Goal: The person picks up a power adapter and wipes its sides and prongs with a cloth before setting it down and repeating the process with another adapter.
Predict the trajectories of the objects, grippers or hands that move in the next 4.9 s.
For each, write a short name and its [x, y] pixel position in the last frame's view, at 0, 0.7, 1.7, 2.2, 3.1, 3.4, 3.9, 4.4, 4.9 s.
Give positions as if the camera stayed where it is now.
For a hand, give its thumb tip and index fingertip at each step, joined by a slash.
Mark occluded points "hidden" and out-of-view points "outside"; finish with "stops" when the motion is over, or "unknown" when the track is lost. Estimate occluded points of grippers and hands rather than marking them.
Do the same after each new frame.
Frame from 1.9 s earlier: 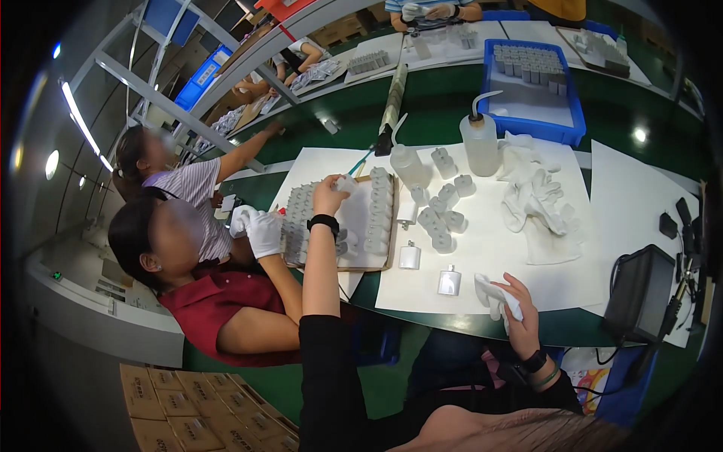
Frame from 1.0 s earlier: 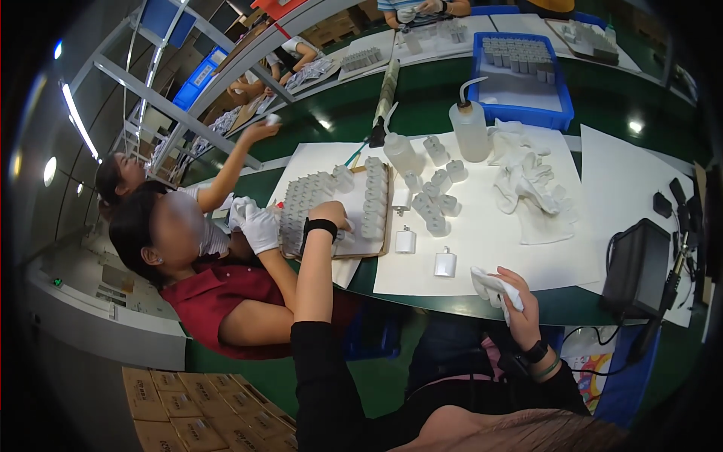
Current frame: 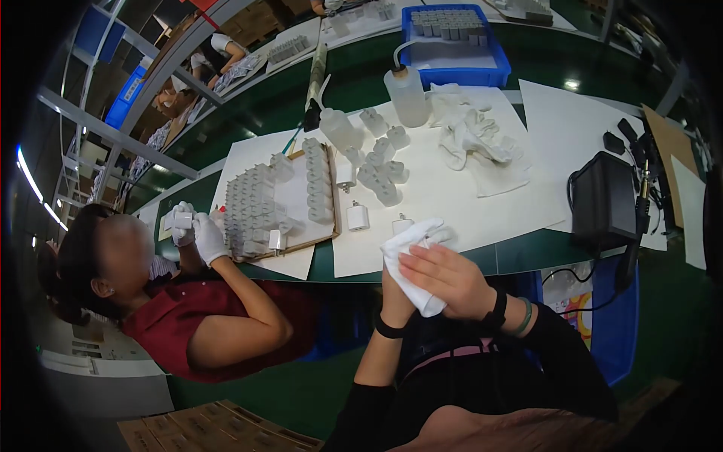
white glove used as a wiping cloth: [413, 262] [413, 267] [441, 299] [430, 261] [420, 258] [423, 262] [451, 233] [429, 257] [436, 254]
white power adapter: hidden hidden [394, 242] [412, 261] hidden hidden [418, 269] [420, 281] [420, 272]
left hand: [426, 267]/[419, 246] [369, 247]/[410, 236] [365, 240]/[393, 231] [398, 242]/[416, 243] [393, 248]/[410, 237] [393, 252]/[410, 241] [394, 249]/[413, 246] [407, 252]/[427, 246] [400, 241]/[419, 244]
right hand: [425, 288]/[407, 269] [422, 291]/[404, 269] [448, 294]/[432, 286] [433, 275]/[421, 249] [430, 274]/[415, 256] [430, 279]/[419, 258] [470, 252]/[448, 233] [448, 274]/[427, 266] [451, 273]/[435, 261]

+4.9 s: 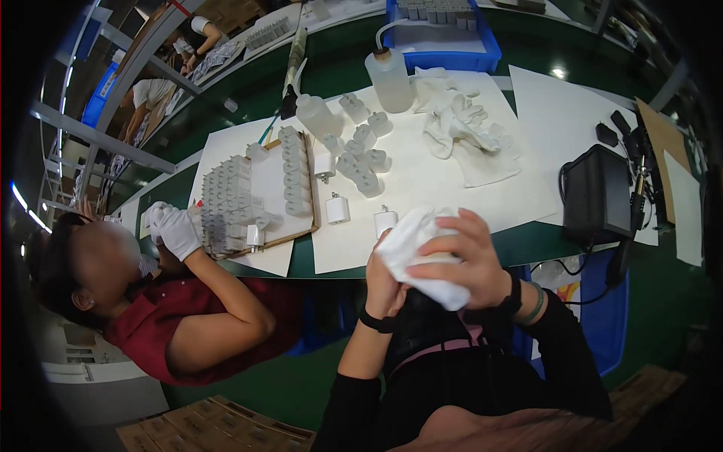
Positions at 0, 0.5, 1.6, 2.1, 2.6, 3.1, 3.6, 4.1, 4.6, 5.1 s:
white glove used as a wiping cloth: [423, 253] [425, 249] [415, 267] [436, 229] [397, 237] [450, 248] [448, 248] [449, 248] [459, 218] [410, 272]
white power adapter: [405, 268] [404, 259] [384, 248] [392, 242] [358, 220] [328, 200] [261, 152] [260, 154] hidden hidden
white power adapter: hidden hidden hidden hidden hidden hidden hidden hidden [335, 241] [363, 240]
left hand: [384, 235]/[404, 238] [390, 235]/[408, 240] [365, 236]/[397, 229] [356, 239]/[395, 228] [378, 235]/[405, 214] [334, 204]/[324, 184] [273, 157]/[250, 156] [284, 179]/[261, 189] [346, 256]/[329, 225] [424, 266]/[419, 246]
right hand: [439, 273]/[422, 261] [440, 263]/[431, 248] [420, 280]/[405, 264] [443, 231]/[432, 214] [413, 253]/[394, 234] [461, 246]/[447, 241] [463, 238]/[450, 233] [462, 238]/[449, 233] [467, 223]/[456, 216] [421, 286]/[400, 267]

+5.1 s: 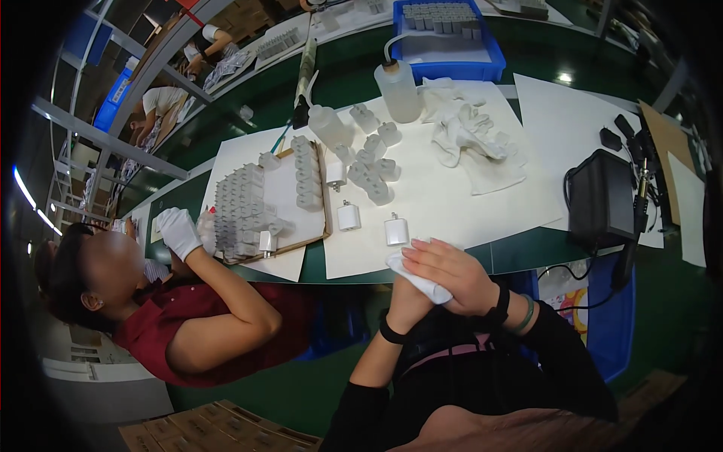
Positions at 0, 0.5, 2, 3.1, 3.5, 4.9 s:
white glove used as a wiping cloth: [420, 278] [443, 282] [426, 264] [447, 268] [414, 264] [457, 244]
white power adapter: [376, 246] [400, 245] [417, 272] [398, 260] hidden [387, 279]
left hand: [434, 273]/[430, 253] [417, 253]/[408, 232] [395, 249]/[417, 252] [380, 250]/[404, 242] [393, 249]/[415, 252] [385, 260]/[403, 262]
right hand: [431, 292]/[411, 273] [450, 295]/[432, 283] [428, 279]/[417, 253] [444, 283]/[431, 267] [436, 274]/[410, 268] [469, 241]/[458, 232]

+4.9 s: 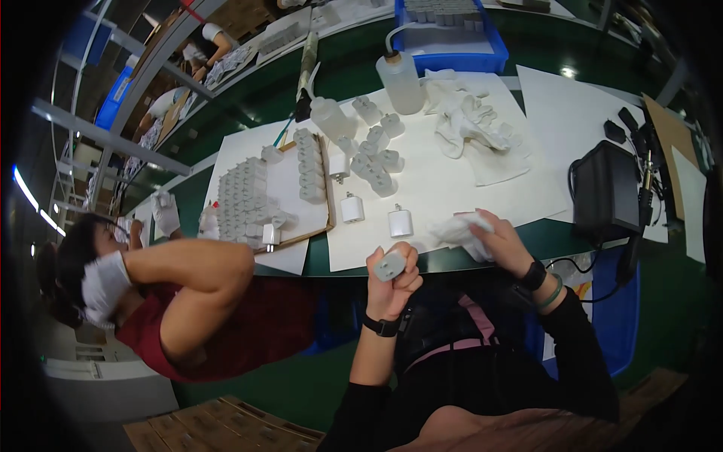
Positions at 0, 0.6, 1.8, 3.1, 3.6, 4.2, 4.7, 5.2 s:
white glove used as a wiping cloth: [461, 233] [450, 236] [458, 233] [415, 255] [452, 224] [459, 272] [426, 262] [478, 228]
white power adapter: [390, 267] [399, 259] [273, 157] stops
white power adapter: [286, 219] [286, 219] hidden hidden [411, 251] [398, 239] [406, 241] [415, 243]
left hand: [388, 249]/[407, 251] [388, 240]/[412, 237] [273, 161]/[263, 156] [423, 258]/[415, 235] [412, 252]/[419, 233] [368, 232]/[403, 226] [399, 235]/[419, 226] [404, 244]/[415, 222]
right hand: [473, 230]/[463, 221] [456, 235]/[448, 226] [472, 231]/[462, 210] [423, 276]/[406, 260] [458, 232]/[449, 214] [470, 259]/[455, 255] [441, 288]/[422, 275] [486, 234]/[473, 216]

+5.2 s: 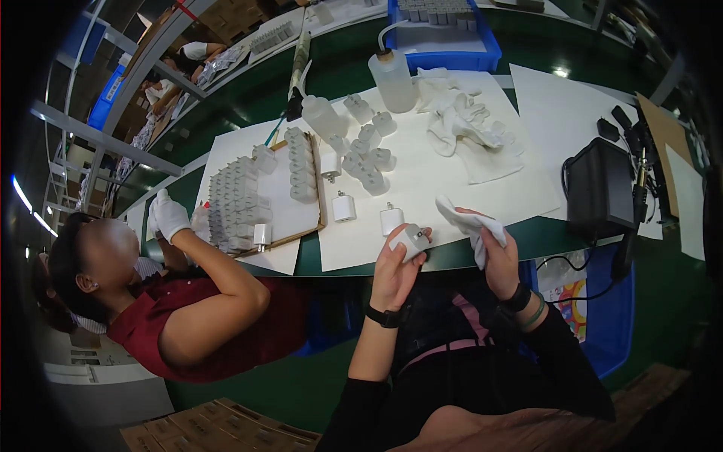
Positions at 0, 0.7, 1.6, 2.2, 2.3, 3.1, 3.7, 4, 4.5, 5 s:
white glove used as a wiping cloth: [472, 227] [448, 281] [444, 253] [442, 233] [438, 241] [477, 256] [452, 254] [439, 256] [442, 260] [455, 240]
white power adapter: [409, 242] [405, 241] [429, 264] [421, 261] [420, 261] [408, 257] [420, 263] [411, 255] [414, 259] [415, 262]
left hand: [398, 243]/[409, 221] [387, 245]/[407, 225] [436, 272]/[428, 245] [427, 254]/[415, 233] [425, 254]/[413, 233] [421, 261]/[406, 235] [419, 263]/[418, 241] [415, 259]/[414, 237] [427, 267]/[413, 239] [427, 267]/[411, 242]
right hand: [481, 232]/[467, 215] [458, 278]/[445, 270] [445, 268]/[437, 243] [447, 263]/[439, 240] [441, 264]/[432, 242] [489, 244]/[476, 230] [453, 268]/[441, 253] [446, 267]/[437, 252] [447, 267]/[438, 255] [459, 254]/[451, 228]

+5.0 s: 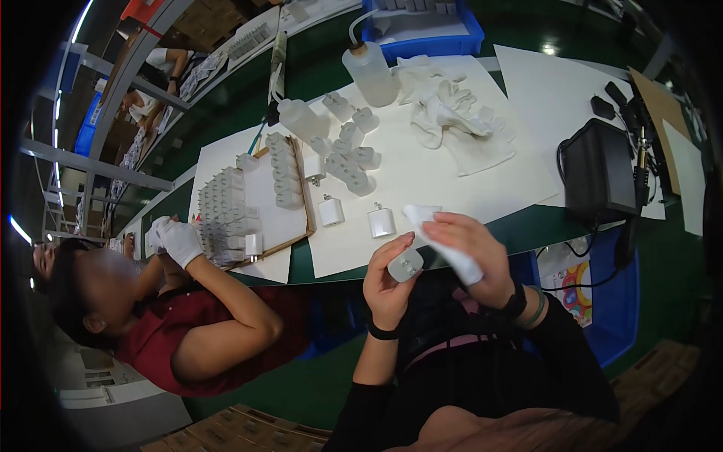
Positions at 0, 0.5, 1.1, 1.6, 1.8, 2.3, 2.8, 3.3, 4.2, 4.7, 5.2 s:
white glove used as a wiping cloth: [443, 242] [447, 257] [425, 255] [426, 258] [423, 258] [422, 257] [425, 264] [424, 323] [467, 248] [414, 266] [434, 251]
white power adapter: [404, 264] [392, 260] [402, 255] [400, 255] [400, 252] [400, 249] [387, 246] [391, 240] [388, 258] [379, 257] [253, 157]
left hand: [418, 268]/[399, 245] [401, 261]/[387, 239] [401, 259]/[398, 237] [398, 260]/[396, 239] [395, 261]/[398, 237] [397, 254]/[399, 234] [399, 248]/[403, 232] [402, 243]/[395, 222] [406, 268]/[377, 237] [399, 259]/[367, 236] [258, 161]/[246, 153]
right hand: [449, 256]/[438, 229] [442, 277]/[424, 263] [429, 265]/[419, 253] [427, 264]/[432, 257] [429, 268]/[427, 267] [428, 270]/[427, 270] [426, 276]/[429, 272] [422, 322]/[423, 312] [482, 239]/[468, 225] [411, 280]/[401, 253] [447, 250]/[433, 234]

